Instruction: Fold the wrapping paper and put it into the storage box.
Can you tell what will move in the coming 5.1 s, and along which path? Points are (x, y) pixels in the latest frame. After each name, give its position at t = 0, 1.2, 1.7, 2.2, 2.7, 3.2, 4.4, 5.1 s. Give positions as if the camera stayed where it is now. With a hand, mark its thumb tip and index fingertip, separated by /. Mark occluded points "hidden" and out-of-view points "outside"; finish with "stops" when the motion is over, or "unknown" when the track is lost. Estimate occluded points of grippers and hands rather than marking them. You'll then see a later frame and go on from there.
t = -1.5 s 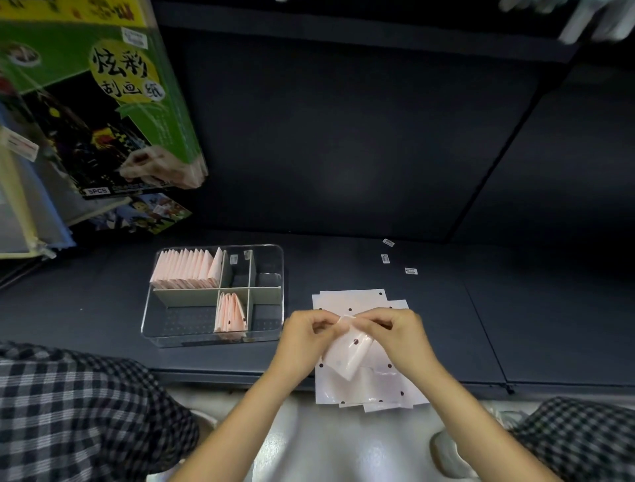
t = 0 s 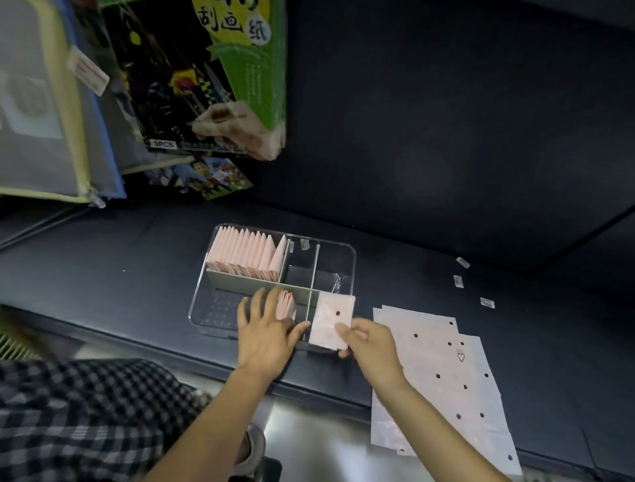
pink dotted wrapping bag: (422, 376) (422, 376) (422, 376) (433, 386) (421, 368) (418, 371) (421, 376) (415, 378)
left hand: (305, 320)/(288, 331) (298, 315)/(294, 317) (386, 465)/(395, 401) (402, 390)/(384, 408) (414, 421)/(416, 387) (407, 459)/(412, 398) (395, 420)/(393, 391) (378, 382)/(383, 375)
right hand: (339, 326)/(338, 340) (405, 420)/(409, 373) (441, 453)/(434, 414) (470, 418)/(472, 423) (444, 353)/(439, 356) (447, 353)/(446, 347) (441, 417)/(436, 400) (448, 406)/(441, 400)

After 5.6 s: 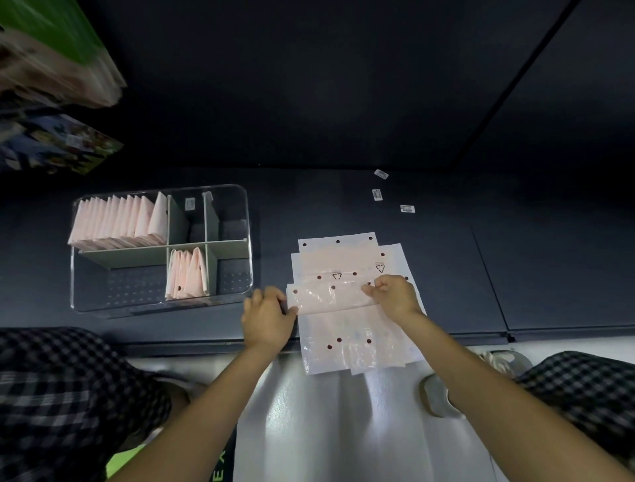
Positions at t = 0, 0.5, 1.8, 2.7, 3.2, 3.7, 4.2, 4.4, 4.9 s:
pink dotted wrapping bag: (332, 296) (333, 299) (337, 299) (342, 320) (340, 306) (338, 304) (338, 299) (340, 300) (293, 280)
left hand: (293, 304)/(284, 302) (337, 348)/(326, 297) (333, 339)/(332, 302) (325, 332)/(336, 321) (327, 313)/(319, 306) (360, 370)/(354, 317) (357, 377)/(355, 322) (355, 360)/(351, 317) (277, 289)/(274, 287)
right hand: (364, 286)/(385, 295) (363, 284)/(385, 293) (352, 294)/(356, 287) (356, 344)/(344, 324) (350, 312)/(350, 313) (342, 298)/(334, 292) (344, 295)/(343, 281) (346, 292)/(347, 287) (300, 285)/(308, 269)

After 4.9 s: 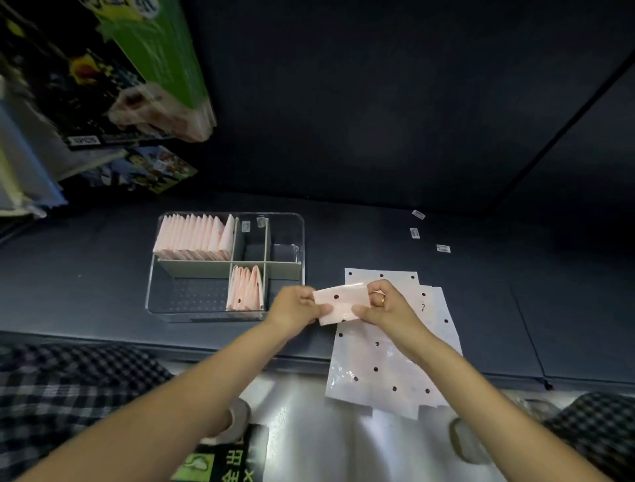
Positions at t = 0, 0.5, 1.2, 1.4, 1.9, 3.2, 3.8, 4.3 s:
pink dotted wrapping bag: (341, 303) (297, 332) (265, 283) (261, 284) (256, 288) hidden hidden hidden
pink dotted wrapping bag: (382, 348) (382, 348) (382, 348) (382, 348) (382, 348) (383, 343) (378, 325) (376, 326)
left hand: (329, 310)/(326, 308) (271, 306)/(271, 285) (253, 305)/(256, 285) (252, 303)/(255, 284) (249, 297)/(250, 280) (351, 367)/(353, 371) (368, 371)/(369, 332) (367, 397)/(369, 345)
right hand: (351, 308)/(360, 294) (305, 325)/(307, 332) (272, 278)/(274, 282) (268, 274)/(272, 278) (255, 285)/(266, 295) (417, 367)/(427, 383) (401, 304)/(409, 314) (398, 303)/(406, 310)

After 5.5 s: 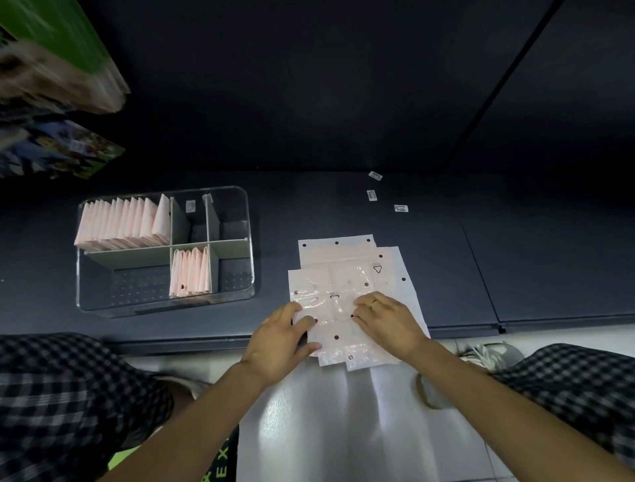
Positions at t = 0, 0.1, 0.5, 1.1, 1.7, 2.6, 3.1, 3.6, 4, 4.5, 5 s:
pink dotted wrapping bag: (335, 296) (335, 295) (330, 303) (333, 295) (333, 295) (334, 295) (331, 282) (325, 315) (318, 299) (325, 300) (319, 298)
left hand: (319, 340)/(313, 315) (319, 336)/(314, 303) (299, 310)/(299, 309) (305, 297)/(295, 275) (334, 345)/(338, 297) (324, 334)/(325, 299) (322, 277)/(323, 296) (316, 317)/(322, 331) (307, 310)/(308, 312) (331, 355)/(327, 305) (328, 361)/(333, 311)
right hand: (362, 326)/(363, 323) (365, 317)/(363, 315) (356, 311)/(361, 310) (362, 292)/(383, 295) (357, 289)/(367, 275) (382, 314)/(365, 299) (361, 260)/(360, 234) (342, 331)/(322, 310) (326, 308)/(339, 308) (330, 300)/(337, 286) (316, 288)/(316, 270)

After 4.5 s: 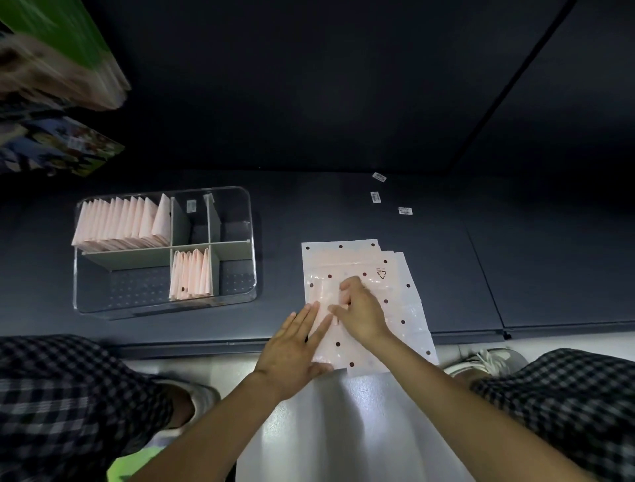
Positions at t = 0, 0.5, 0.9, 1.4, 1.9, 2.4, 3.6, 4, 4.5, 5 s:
pink dotted wrapping bag: (328, 304) (322, 302) (329, 297) (230, 303) (223, 323) (206, 274) (207, 273) hidden hidden hidden
pink dotted wrapping bag: hidden hidden hidden (351, 306) (351, 306) (351, 306) (351, 306) (351, 306) (351, 306) (353, 274)
left hand: (334, 360)/(330, 309) (330, 366)/(336, 315) (316, 340)/(316, 296) (219, 288)/(221, 291) (200, 307)/(218, 276) (183, 303)/(202, 283) (195, 283)/(201, 278) (217, 299)/(226, 258) (318, 363)/(332, 323) (332, 290)/(323, 251)
right hand: (332, 304)/(340, 290) (319, 291)/(318, 273) (317, 290)/(327, 284) (239, 294)/(252, 266) (236, 322)/(232, 330) (219, 273)/(218, 278) (212, 272)/(219, 280) (322, 316)/(325, 301) (380, 344)/(377, 338) (378, 258)/(378, 264)

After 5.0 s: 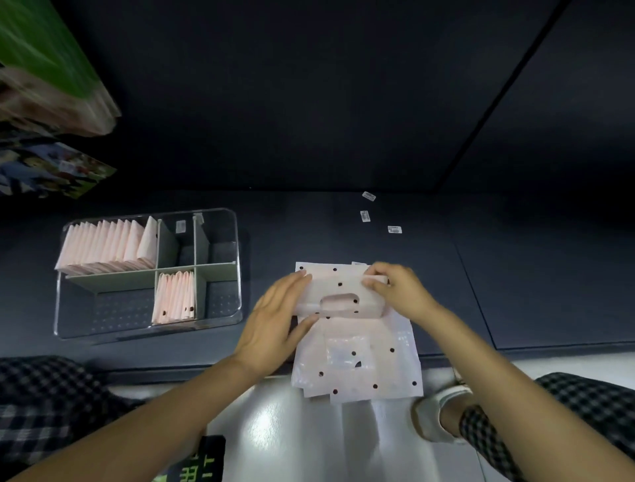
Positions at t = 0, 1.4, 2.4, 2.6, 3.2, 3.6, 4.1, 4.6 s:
pink dotted wrapping bag: (340, 295) (336, 311) (330, 312) (333, 317) (340, 316) (337, 314) (339, 316) (339, 289)
left hand: (316, 313)/(308, 273) (309, 336)/(305, 301) (300, 315)/(303, 315) (300, 311)/(300, 312) (341, 355)/(340, 308) (340, 361)/(338, 316) (330, 350)/(336, 315) (329, 284)/(334, 300)
right hand: (365, 279)/(365, 285) (357, 316)/(354, 301) (355, 322)/(359, 326) (361, 317)/(365, 317) (371, 303)/(369, 310) (324, 334)/(325, 302) (377, 326)/(363, 308) (359, 269)/(358, 267)

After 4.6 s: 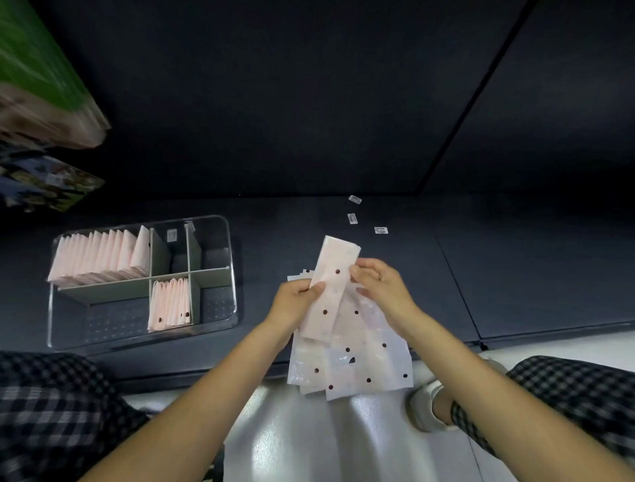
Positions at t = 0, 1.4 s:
pink dotted wrapping bag: (330, 288) (321, 326)
left hand: (321, 283)/(326, 299) (311, 294)/(317, 300)
right hand: (349, 268)/(348, 266) (340, 302)/(331, 304)

